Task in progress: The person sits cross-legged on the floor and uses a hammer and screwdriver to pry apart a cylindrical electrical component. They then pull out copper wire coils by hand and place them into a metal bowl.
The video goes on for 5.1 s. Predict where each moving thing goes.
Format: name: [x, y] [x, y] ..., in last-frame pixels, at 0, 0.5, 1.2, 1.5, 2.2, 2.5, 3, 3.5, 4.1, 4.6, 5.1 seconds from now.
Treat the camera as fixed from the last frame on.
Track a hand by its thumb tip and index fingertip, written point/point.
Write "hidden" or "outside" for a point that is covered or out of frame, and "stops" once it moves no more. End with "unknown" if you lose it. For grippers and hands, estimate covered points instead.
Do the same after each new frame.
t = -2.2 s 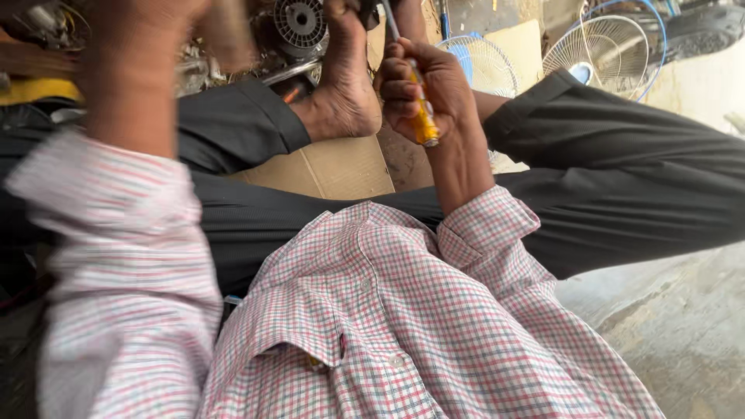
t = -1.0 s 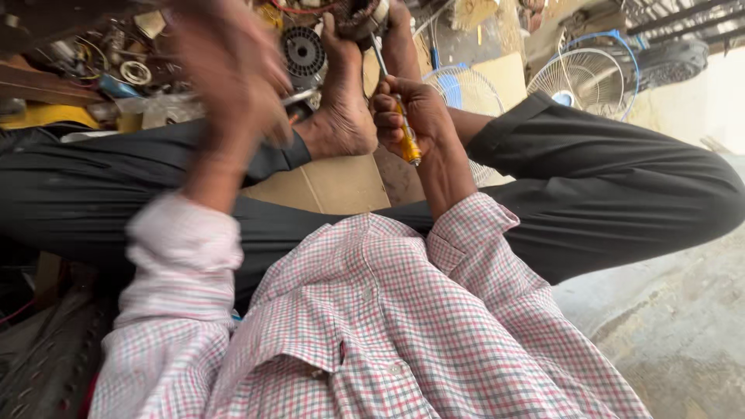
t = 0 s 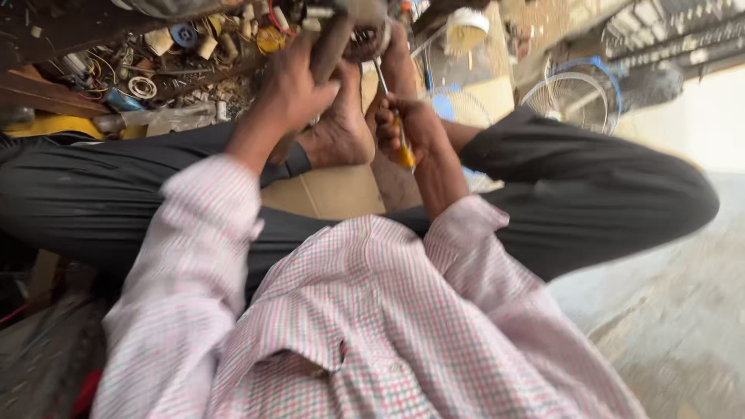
wooden-handled hammer: [326, 56] [365, 12] [304, 46] [246, 56] [258, 51] [374, 40] [352, 16] [298, 33] hidden hidden [236, 62]
yellow-handled screwdriver: [391, 111] [379, 112] [387, 124] [390, 127] [389, 126] [394, 123] [388, 111] [385, 119] [393, 114] [385, 122] [389, 124]
left hand: [340, 82]/[321, 48] [356, 40]/[360, 2] [327, 66]/[305, 20] [301, 81]/[284, 52] [290, 72]/[261, 42] [378, 66]/[367, 26] [364, 41]/[354, 15] [327, 35]/outside unknown
right hand: [389, 99]/[389, 109] [378, 92]/[377, 104] [387, 104]/[385, 116] [383, 103]/[384, 117] [384, 109]/[384, 121] [386, 102]/[386, 115] [383, 85]/[380, 99] [383, 95]/[381, 109] [390, 89]/[393, 102] [379, 96]/[383, 108] [385, 104]/[389, 115]

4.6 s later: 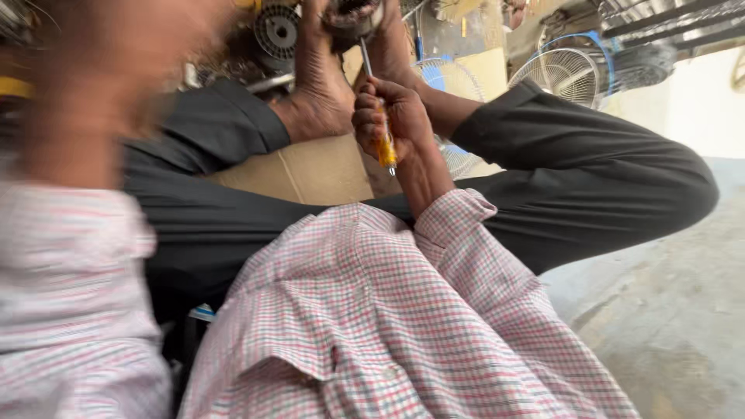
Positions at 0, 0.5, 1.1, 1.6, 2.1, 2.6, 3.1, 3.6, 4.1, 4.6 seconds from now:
wooden-handled hammer: hidden [214, 39] [315, 58] [321, 55] [237, 14] [273, 79] [262, 87] [278, 74] [267, 71] [276, 81]
yellow-handled screwdriver: [377, 105] [381, 107] [377, 107] [372, 112] [375, 125] [373, 116] [377, 107] [375, 102] [389, 154] [375, 116]
left hand: [252, 25]/[229, 6] [280, 71]/[264, 61] [339, 82]/[329, 43] [325, 78]/[303, 15] [269, 29]/outside [289, 85]/[279, 48] [287, 82]/[274, 40] [298, 86]/[280, 64] [291, 80]/[272, 62] [295, 95]/[275, 79]
right hand: [370, 76]/[375, 90] [377, 85]/[380, 98] [369, 86]/[372, 99] [365, 90]/[367, 100] [367, 109]/[365, 117] [367, 84]/[364, 95] [368, 74]/[364, 87] [369, 64]/[366, 81] [386, 137]/[377, 157] [369, 103]/[369, 124]

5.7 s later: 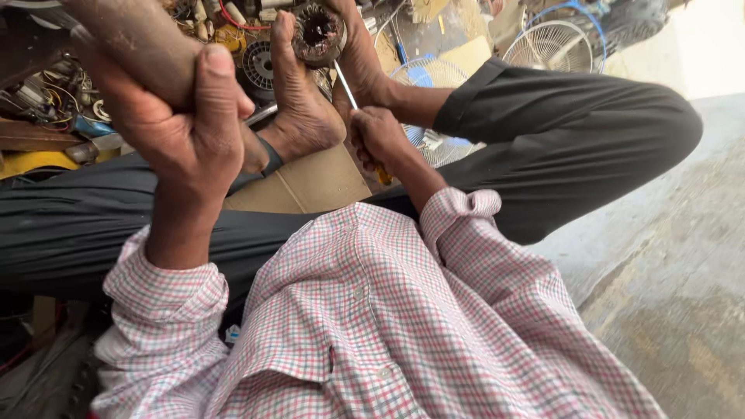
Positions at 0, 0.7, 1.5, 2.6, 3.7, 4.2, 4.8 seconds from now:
wooden-handled hammer: [151, 58] [297, 79] [207, 104] [219, 94] [8, 280] hidden hidden
yellow-handled screwdriver: [359, 122] [360, 128] [390, 65] [394, 27] [431, 80] [429, 40] outside
cylindrical motor stator with copper windings: [318, 35] [318, 35] [318, 35] [311, 6] [404, 77] [393, 58] [327, 53]
left hand: [224, 75]/[141, 19] [301, 98]/[276, 46] [235, 107]/[212, 100] [245, 105]/[226, 83] [55, 257]/[17, 271] [312, 149]/[293, 136] [45, 402]/outside
right hand: [355, 113]/[356, 132] [352, 114]/[355, 134] [369, 72]/[373, 66] outside/[373, 20] [450, 71]/[411, 64] [449, 60]/[397, 37] [385, 25]/[363, 40]

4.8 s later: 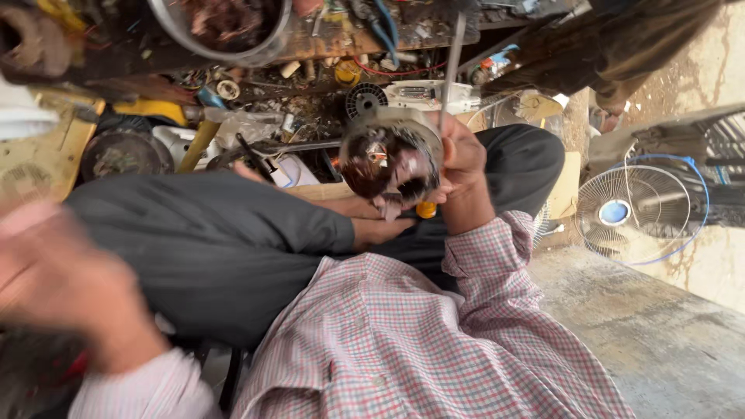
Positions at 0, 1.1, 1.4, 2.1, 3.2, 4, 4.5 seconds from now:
yellow-handled screwdriver: [442, 122] outside hidden hidden hidden hidden hidden
cylindrical motor stator with copper windings: [391, 157] [304, 130] [302, 132] [308, 123] [327, 146] [323, 150] [314, 155]
left hand: [9, 392]/outside [263, 105]/[306, 96] [262, 109]/[300, 96] [282, 103]/[312, 95] [313, 134]/[337, 118] [314, 148]/[327, 124] [304, 186]/[311, 109]
right hand: [454, 152]/[428, 158] outside unknown

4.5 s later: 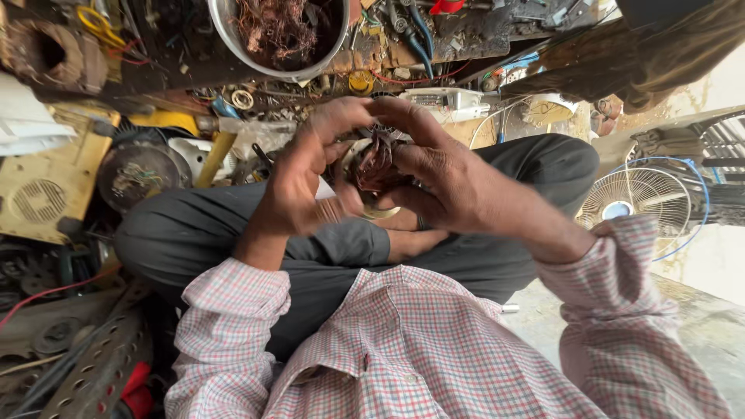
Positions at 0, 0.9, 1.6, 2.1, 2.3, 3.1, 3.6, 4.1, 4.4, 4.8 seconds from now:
cylindrical motor stator with copper windings: [372, 171] [408, 209] [395, 163] [384, 161] [377, 160] [376, 154] [385, 156] [370, 169] [385, 175] [380, 165]
left hand: [365, 202]/[370, 126] [405, 288]/[389, 229] [334, 141]/[334, 156] [407, 217]/[375, 106] [409, 189]/[372, 115] [396, 179]/[382, 122] [387, 195]/[349, 101] [393, 189]/[383, 134] [408, 205]/[394, 146] [388, 171]/[387, 135]
right hand: [383, 206]/[380, 176] [423, 261]/[412, 243] [455, 142]/[421, 132] [410, 153]/[397, 154] [405, 146]/[387, 141] [416, 128]/[401, 127] [411, 173]/[406, 169] [439, 172]/[421, 173] [451, 140]/[433, 147] [436, 145]/[418, 154]

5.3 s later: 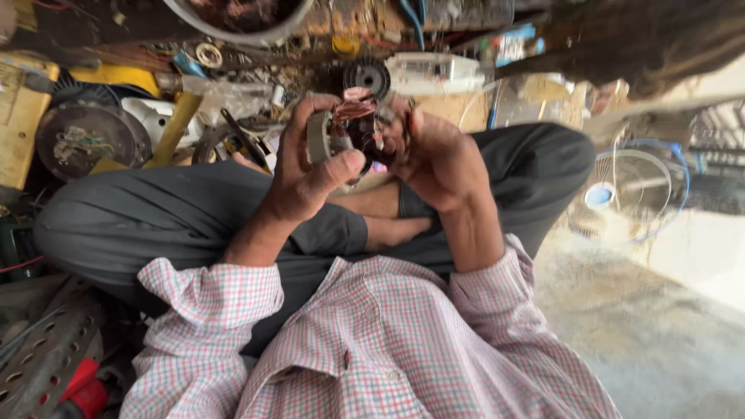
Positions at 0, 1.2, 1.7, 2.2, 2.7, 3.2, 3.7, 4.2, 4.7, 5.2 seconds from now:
cylindrical motor stator with copper windings: [340, 137] [316, 130] [334, 116] [329, 115] [327, 118] [318, 115] [312, 112] [313, 114] [331, 119] [325, 128]
left hand: [357, 160]/[350, 113] [324, 135]/[317, 91] [331, 100]/[324, 90] [313, 102]/[331, 77] [323, 109]/[335, 84] [299, 106]/[316, 75] [328, 121]/[313, 84] [311, 118]/[312, 72] [328, 123]/[332, 84] [333, 137]/[334, 92]
right hand: [421, 113]/[399, 115] [362, 170]/[354, 164] [473, 16]/[462, 18] [357, 130]/[348, 105] [447, 88]/[450, 74] [456, 13]/[451, 19] [378, 88]/[370, 95] [390, 91]/[368, 89] [401, 101]/[396, 116] [375, 149]/[361, 121]

